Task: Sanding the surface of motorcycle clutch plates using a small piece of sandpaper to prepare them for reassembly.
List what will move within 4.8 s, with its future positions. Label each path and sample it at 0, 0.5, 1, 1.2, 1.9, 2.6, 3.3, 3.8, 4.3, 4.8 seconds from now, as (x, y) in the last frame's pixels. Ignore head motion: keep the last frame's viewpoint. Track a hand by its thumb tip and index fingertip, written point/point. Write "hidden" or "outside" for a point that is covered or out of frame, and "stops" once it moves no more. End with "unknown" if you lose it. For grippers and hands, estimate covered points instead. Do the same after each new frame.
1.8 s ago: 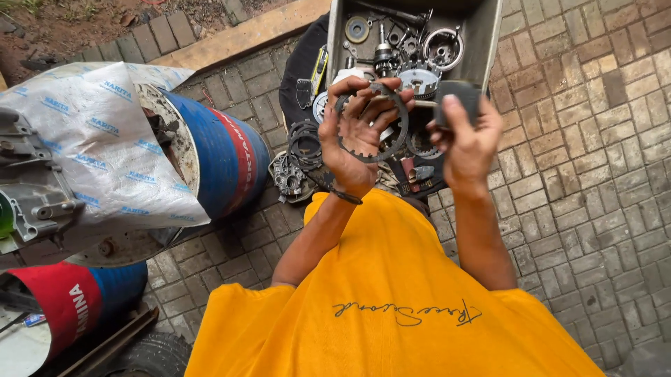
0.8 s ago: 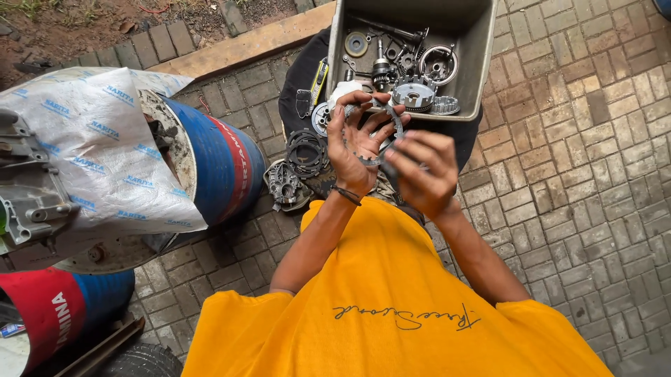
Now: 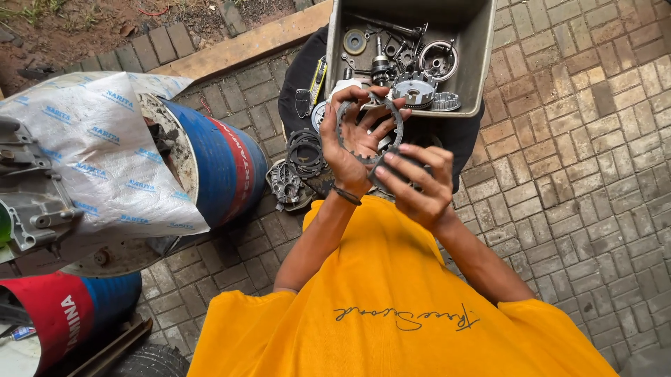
toothed steel clutch plate: (369, 128) (368, 130) (370, 134) (372, 135) (377, 134) (369, 127) (370, 132) (358, 135) (350, 156) (337, 158)
small dark piece of sandpaper: (390, 174) (395, 170) (412, 144) (399, 170) (414, 149) (391, 175) (419, 140) (406, 153) (379, 164) (368, 173)
left hand: (324, 105)/(357, 95) (323, 109)/(359, 99) (319, 109)/(364, 100) (322, 108)/(367, 100) (326, 107)/(374, 99) (322, 109)/(358, 99) (309, 113)/(361, 101) (296, 115)/(349, 103) (304, 132)/(355, 126) (319, 151)/(333, 129)
right hand: (388, 180)/(375, 173) (393, 171)/(375, 164) (416, 146)/(397, 139) (397, 176)/(380, 170) (418, 153)/(400, 147) (387, 179)/(369, 173) (414, 152)/(396, 144) (405, 164)/(387, 159) (376, 167)/(380, 150) (365, 173)/(370, 160)

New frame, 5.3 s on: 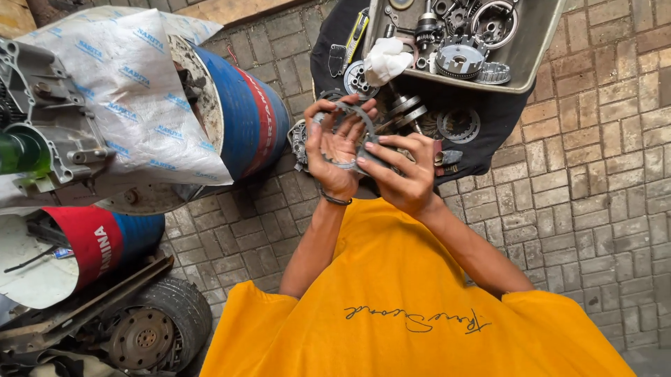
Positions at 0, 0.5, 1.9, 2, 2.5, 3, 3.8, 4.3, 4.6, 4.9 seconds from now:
toothed steel clutch plate: (345, 134) (331, 148) (364, 143) (363, 145) (360, 153) (377, 152) stops
small dark piece of sandpaper: (374, 157) (371, 153) (403, 164) (401, 165) (399, 168) (413, 172) (417, 174) (409, 186) (416, 174) (417, 169)
left hand: (311, 125)/(327, 106) (298, 141)/(313, 120) (329, 134)/(344, 112) (331, 135)/(346, 115) (324, 147)/(340, 125) (338, 141)/(358, 117) (335, 153)/(353, 128) (333, 150)/(353, 125) (330, 153)/(351, 126) (330, 156)/(351, 128)
right hand: (363, 165)/(356, 164) (368, 161)/(354, 155) (391, 168)/(389, 159) (390, 167)/(389, 160) (389, 178)/(387, 169) (401, 185)/(401, 175) (404, 182)/(404, 172) (396, 194)/(394, 185) (399, 191)/(398, 181) (409, 185)/(404, 171)

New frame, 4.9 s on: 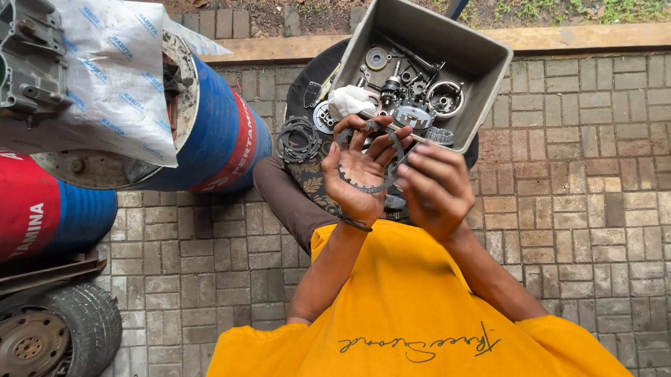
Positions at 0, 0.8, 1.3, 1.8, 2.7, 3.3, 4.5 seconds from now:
toothed steel clutch plate: (371, 157) (366, 161) (365, 161) (367, 159) (374, 154) (384, 164) (407, 150)
small dark piece of sandpaper: (409, 168) (407, 173) (405, 171) (405, 169) (437, 150) (444, 173) (431, 171)
left hand: (333, 146)/(356, 127) (331, 149)/(354, 129) (328, 150)/(352, 129) (327, 149)/(352, 128) (329, 136)/(368, 118) (354, 121)/(403, 126) (384, 121)/(427, 115)
right hand: (399, 181)/(397, 168) (393, 184)/(393, 173) (393, 180)/(392, 170) (395, 178)/(393, 169) (433, 152)/(441, 139) (429, 177)/(414, 182) (438, 161)/(428, 158)

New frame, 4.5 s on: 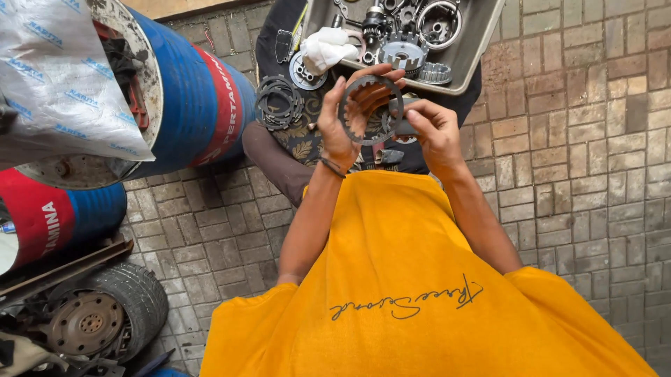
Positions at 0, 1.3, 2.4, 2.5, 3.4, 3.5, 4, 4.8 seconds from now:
toothed steel clutch plate: (370, 110) (389, 84) (337, 131) (327, 133) (228, 179) (222, 196) (184, 190) (197, 162)
small dark piece of sandpaper: (406, 126) (429, 86) (376, 118) (374, 116) (346, 201) (327, 190) hidden hidden
blue-capped plastic bottle of green liquid: outside outside outside outside outside outside outside (250, 174)
left hand: (338, 82)/(386, 66) (383, 94)/(386, 82) (308, 115)/(326, 102) (294, 120)/(314, 102) (200, 166)/(227, 145) (200, 176)/(226, 162) (145, 170)/(186, 157) (154, 150)/(187, 123)
right hand: (412, 113)/(401, 112) (430, 77)/(428, 81) (367, 108)/(369, 117) (366, 107)/(366, 112) (345, 205)/(345, 187) (324, 183)/(325, 179) (14, 101)/(22, 37) (294, 155)/(318, 137)

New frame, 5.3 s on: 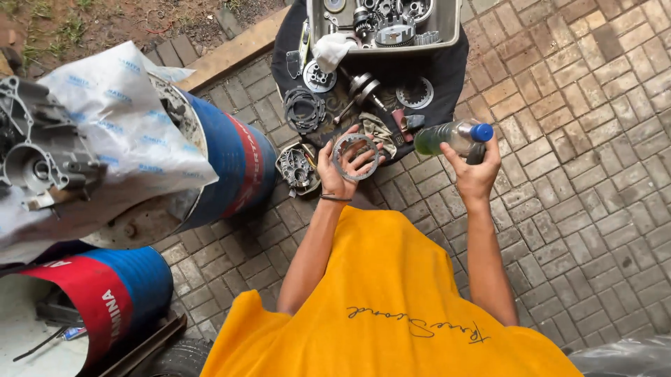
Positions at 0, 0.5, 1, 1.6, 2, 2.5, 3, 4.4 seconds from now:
toothed steel clutch plate: (355, 157) (364, 137) (353, 144) (362, 137) (355, 139) (369, 148) (359, 144) (439, 78)
small dark piece of sandpaper: (476, 153) hidden hidden hidden hidden (453, 132) (452, 136) (459, 134)
blue-capped plastic bottle of green liquid: (453, 138) (473, 115) (428, 109) (437, 94) stops
left hand: (329, 140)/(356, 125) (337, 112)/(370, 105) (324, 125)/(352, 114) (340, 109)/(366, 105) (334, 114)/(357, 109) (348, 130)/(369, 119) (341, 129)/(354, 125) (438, 54)/(443, 52)
right hand: (441, 143)/(469, 127) (448, 131)/(479, 109) (404, 134)/(425, 110) (420, 131)/(457, 111) (418, 141)/(448, 125) (446, 133)/(443, 126) (446, 143)/(456, 145) (453, 142)/(460, 138)

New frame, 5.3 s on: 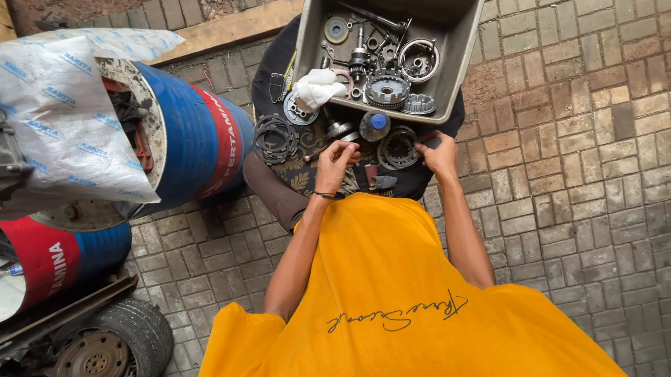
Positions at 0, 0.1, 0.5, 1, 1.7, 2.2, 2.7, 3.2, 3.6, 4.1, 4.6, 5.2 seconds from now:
toothed steel clutch plate: (398, 148) (398, 148) (405, 146) (320, 175) (292, 182) (292, 190) (286, 191) (290, 189) (283, 179) (285, 170) (279, 172) (291, 161)
small dark piece of sandpaper: (430, 142) (428, 141) (451, 152) (396, 168) (352, 167) (359, 158) (351, 163) (348, 189) (432, 144) (366, 162) (360, 161) (388, 129)
left hand: (352, 147)/(356, 146) (351, 147)/(355, 147) (360, 154)/(356, 142) (303, 151)/(325, 117) (267, 137)/(303, 116) (269, 139)/(307, 124) (263, 142)/(304, 125) (269, 141)/(307, 127) (263, 129)/(303, 110) (265, 129)/(310, 93) (264, 148)/(299, 112) (251, 140)/(302, 115)
right hand: (419, 147)/(422, 140) (419, 147)/(423, 141) (429, 147)/(434, 141) (374, 159)/(377, 143) (355, 173)/(349, 176) (360, 184)/(342, 180) (359, 187)/(337, 179) (352, 214)/(339, 201) (422, 134)/(422, 129) (359, 159)/(361, 137) (353, 154)/(358, 154) (388, 116)/(383, 123)

